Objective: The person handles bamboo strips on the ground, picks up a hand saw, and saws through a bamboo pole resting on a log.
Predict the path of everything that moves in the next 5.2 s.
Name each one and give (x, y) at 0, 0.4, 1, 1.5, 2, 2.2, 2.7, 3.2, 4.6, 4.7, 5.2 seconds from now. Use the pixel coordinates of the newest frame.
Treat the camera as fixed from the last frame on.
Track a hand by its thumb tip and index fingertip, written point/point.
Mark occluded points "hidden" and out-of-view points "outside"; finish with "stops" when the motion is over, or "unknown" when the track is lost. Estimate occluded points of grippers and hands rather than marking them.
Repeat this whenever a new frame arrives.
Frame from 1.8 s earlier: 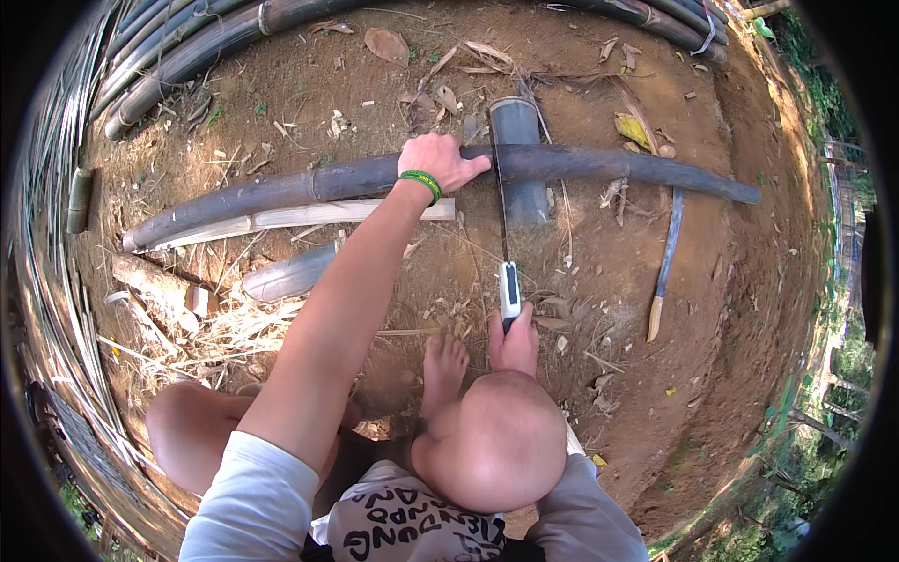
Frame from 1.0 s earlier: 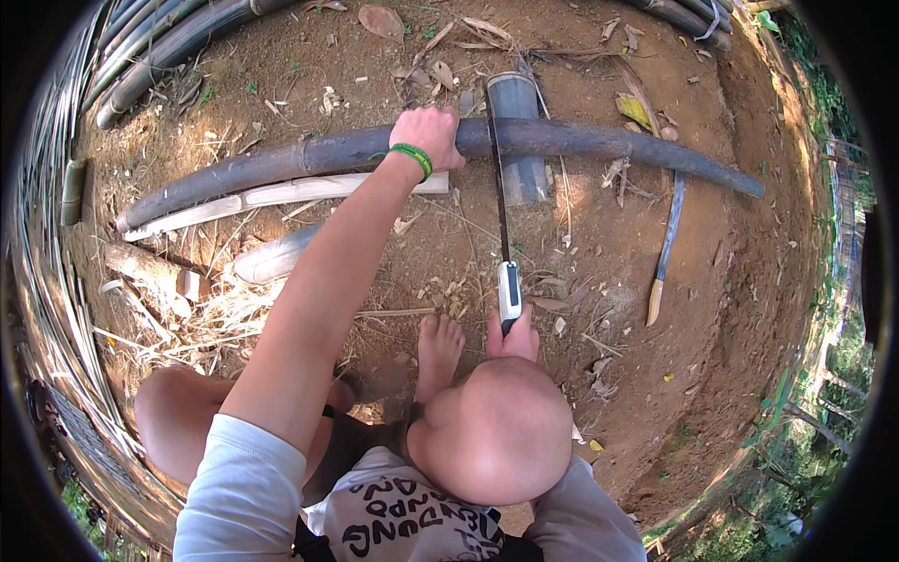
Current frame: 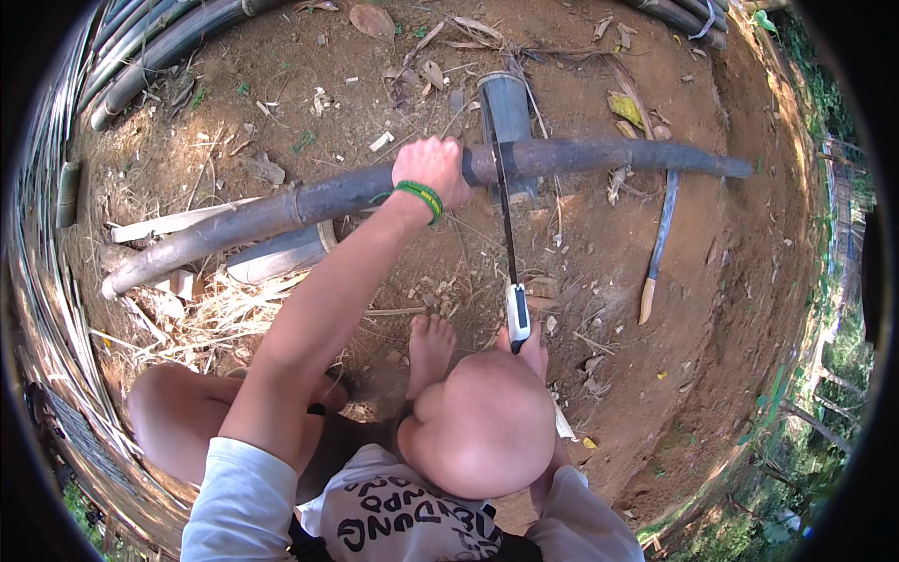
hand saw with white and black handle: (514, 287) (512, 234) (512, 229) (523, 266) (536, 298) (517, 211) (515, 191) (527, 276) (535, 304) (531, 287) (529, 310)
left hand: (455, 182)/(441, 162) (458, 194)/(442, 165) (456, 189)/(443, 169) (464, 191)/(450, 169) (456, 182)/(447, 170) (464, 187)/(449, 165) (464, 185)/(454, 141) (439, 175)/(430, 150) (441, 176)/(435, 153) stops
right hand: (501, 330)/(517, 329) (506, 284)/(521, 281) (507, 281)/(521, 283) (517, 318)/(532, 316) (526, 346)/(542, 345) (511, 261)/(527, 259) (505, 243)/(518, 243) (521, 332)/(534, 327) (524, 359)/(540, 355) (521, 342)/(537, 338) (516, 353)/(531, 349)

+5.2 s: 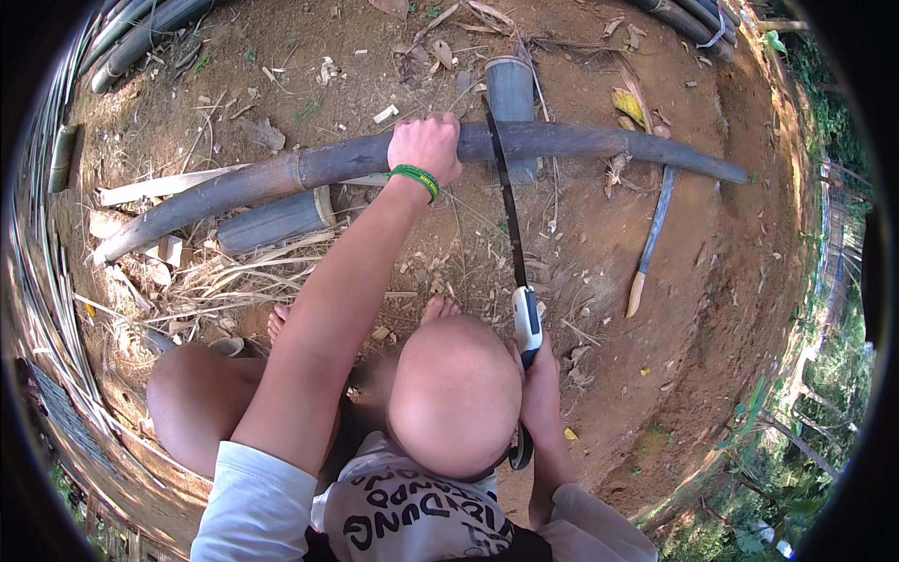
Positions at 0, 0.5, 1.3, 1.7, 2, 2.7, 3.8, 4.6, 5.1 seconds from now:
hand saw with white and black handle: (523, 291) (524, 271) (510, 151) (513, 229) (515, 221) (525, 275) (523, 265) (504, 158) (505, 142)
right hand: (508, 333)/(522, 330) (510, 326)/(525, 324) (502, 214)/(516, 219) (506, 285)/(520, 286) (508, 278)/(521, 279) (513, 328)/(526, 326) (508, 317)/(521, 315) (494, 212)/(509, 216) (494, 197)/(509, 200)

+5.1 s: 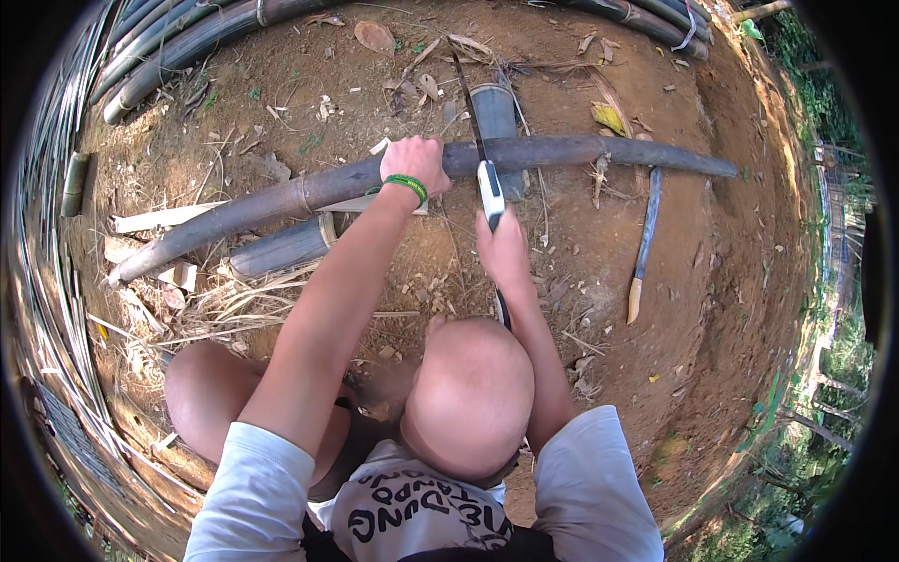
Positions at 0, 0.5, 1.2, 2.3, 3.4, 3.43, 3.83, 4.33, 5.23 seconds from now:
hand saw with white and black handle: (486, 164) (502, 253) (495, 187) (489, 190) (495, 234) (490, 210) (481, 164) (505, 265) (484, 160)
left hand: (440, 180)/(428, 157) (432, 178)/(422, 158) (443, 176)/(434, 155) (443, 181)/(427, 156) (437, 182)/(421, 157) (438, 181)/(422, 156) (433, 168)/(427, 146) stops
right hand: (480, 216)/(495, 218) (497, 302)/(509, 300) (486, 235)/(498, 239) (485, 239)/(497, 242) (489, 282)/(502, 286) (486, 262)/(499, 265) (478, 217)/(492, 220) (496, 306)/(510, 305) (480, 217)/(495, 220)

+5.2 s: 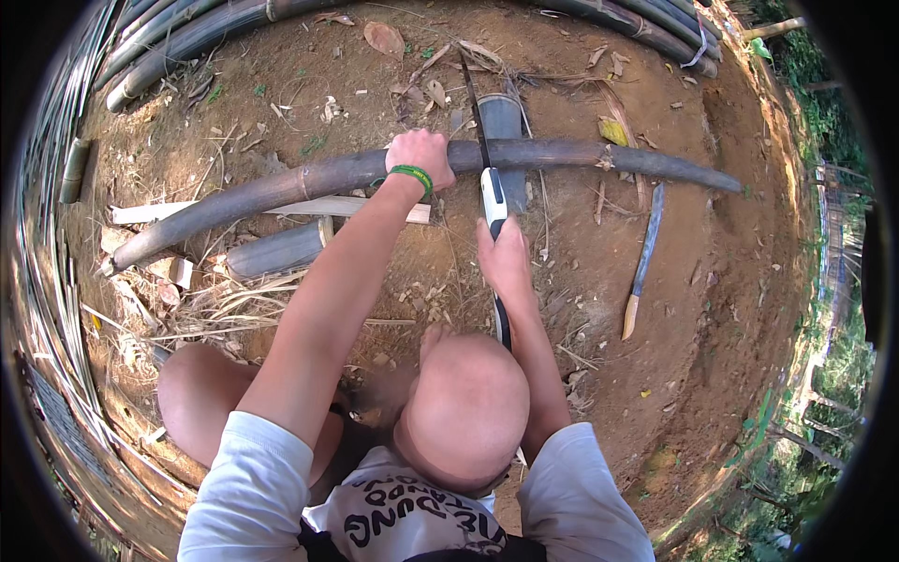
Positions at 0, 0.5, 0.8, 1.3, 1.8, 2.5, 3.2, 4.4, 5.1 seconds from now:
hand saw with white and black handle: (489, 171) (487, 194) (499, 246) (486, 178) (488, 168) (489, 156) (484, 184) (486, 171) (486, 198)
right hand: (482, 229)/(496, 232) (486, 248)/(500, 251) (490, 290)/(504, 290) (481, 238)/(493, 242) (480, 226)/(493, 232) (479, 212)/(491, 220) (482, 238)/(493, 243) (481, 228)/(495, 233) (482, 254)/(495, 256)

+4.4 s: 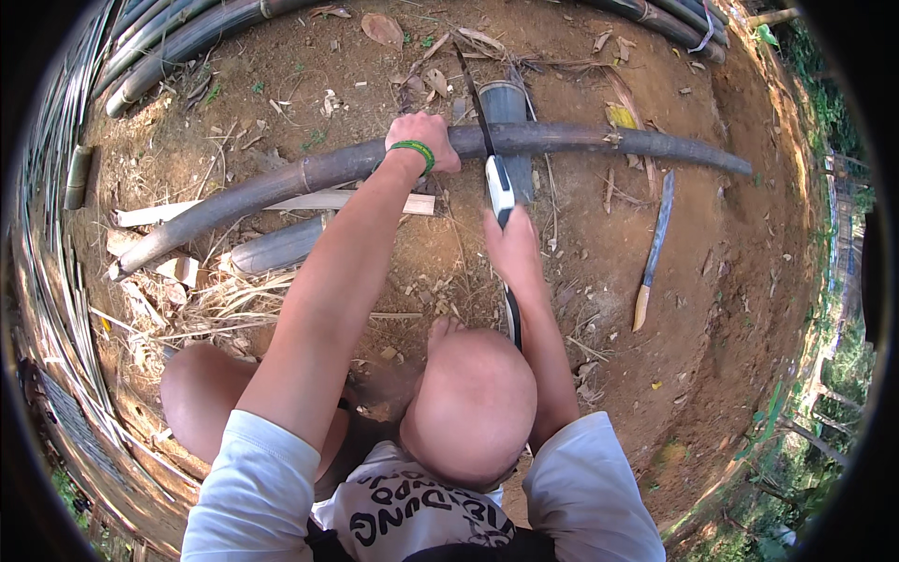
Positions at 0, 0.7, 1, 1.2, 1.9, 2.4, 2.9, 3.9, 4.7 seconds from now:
hand saw with white and black handle: (494, 160) (495, 188) (515, 253) (494, 161) (504, 229) (496, 154) (506, 243) (496, 185) (518, 283)
right hand: (490, 218)/(505, 224) (491, 245)/(505, 247) (503, 299)/(516, 298) (487, 214)/(501, 216) (498, 282)/(512, 283) (488, 206)/(501, 209) (501, 290)/(513, 289) (496, 246)/(508, 250) (505, 325)/(517, 327)

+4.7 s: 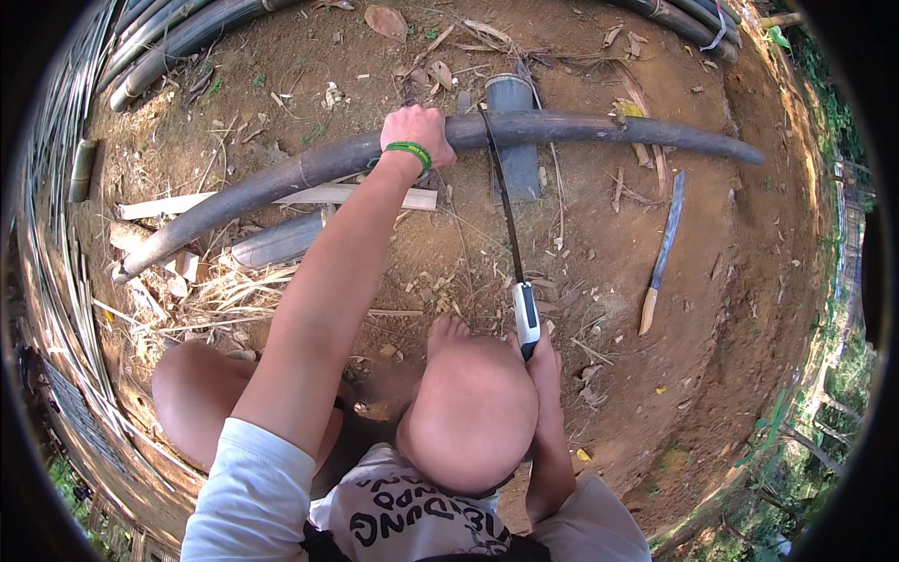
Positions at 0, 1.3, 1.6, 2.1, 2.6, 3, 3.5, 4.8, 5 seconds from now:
hand saw with white and black handle: (523, 285) (491, 186) (497, 193) (494, 187) (532, 238) (523, 289) (519, 292) (509, 226) (513, 281)
long dark bamboo pole: (441, 133) (438, 175) (446, 176) (441, 172) (437, 166) stops
left hand: (440, 158)/(427, 131) (445, 198)/(429, 162) (443, 195)/(438, 161) (440, 190)/(432, 159) (439, 188)/(431, 153) (435, 172)/(430, 144) stops
right hand: (508, 329)/(520, 330) (484, 232)/(501, 236) (491, 232)/(506, 231) (485, 215)/(500, 205) (519, 269)/(530, 258) (514, 316)/(526, 303) (509, 321)/(523, 309) (499, 253)/(512, 253) (502, 298)/(514, 296)

